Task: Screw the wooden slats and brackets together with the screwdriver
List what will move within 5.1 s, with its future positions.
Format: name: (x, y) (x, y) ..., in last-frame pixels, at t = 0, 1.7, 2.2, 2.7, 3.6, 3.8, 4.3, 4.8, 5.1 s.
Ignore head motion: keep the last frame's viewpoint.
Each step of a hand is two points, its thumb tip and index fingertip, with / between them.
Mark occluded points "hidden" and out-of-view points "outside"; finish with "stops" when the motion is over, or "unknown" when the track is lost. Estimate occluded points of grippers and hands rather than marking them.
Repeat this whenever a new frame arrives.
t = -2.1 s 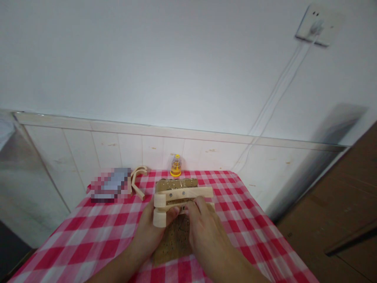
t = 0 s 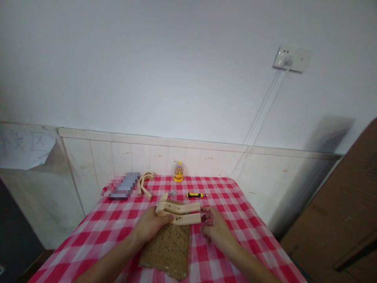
yellow and black screwdriver: (195, 195) (195, 195) (195, 195) (194, 195) (182, 191) (180, 194) (180, 195) stops
left hand: (174, 214)/(175, 211) (175, 227)/(178, 221) (176, 222)/(179, 219) (178, 218)/(179, 219) (174, 215)/(178, 218) (174, 215)/(178, 217) (174, 215)/(178, 216) (173, 216)/(177, 219) (173, 216)/(176, 220)

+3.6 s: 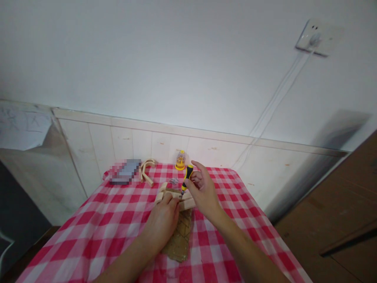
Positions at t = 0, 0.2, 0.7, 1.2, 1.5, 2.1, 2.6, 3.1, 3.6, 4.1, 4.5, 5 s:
yellow and black screwdriver: (187, 179) (184, 182) (184, 183) stops
right hand: (186, 179)/(190, 163) (184, 183)/(186, 167) (184, 186)/(185, 170) (184, 188)/(183, 173) (185, 187)/(184, 175) (184, 186)/(185, 175) (182, 187)/(186, 175) (181, 186)/(184, 175) (185, 188)/(185, 176) (182, 189)/(183, 176) (184, 188)/(183, 174) (185, 186)/(185, 174)

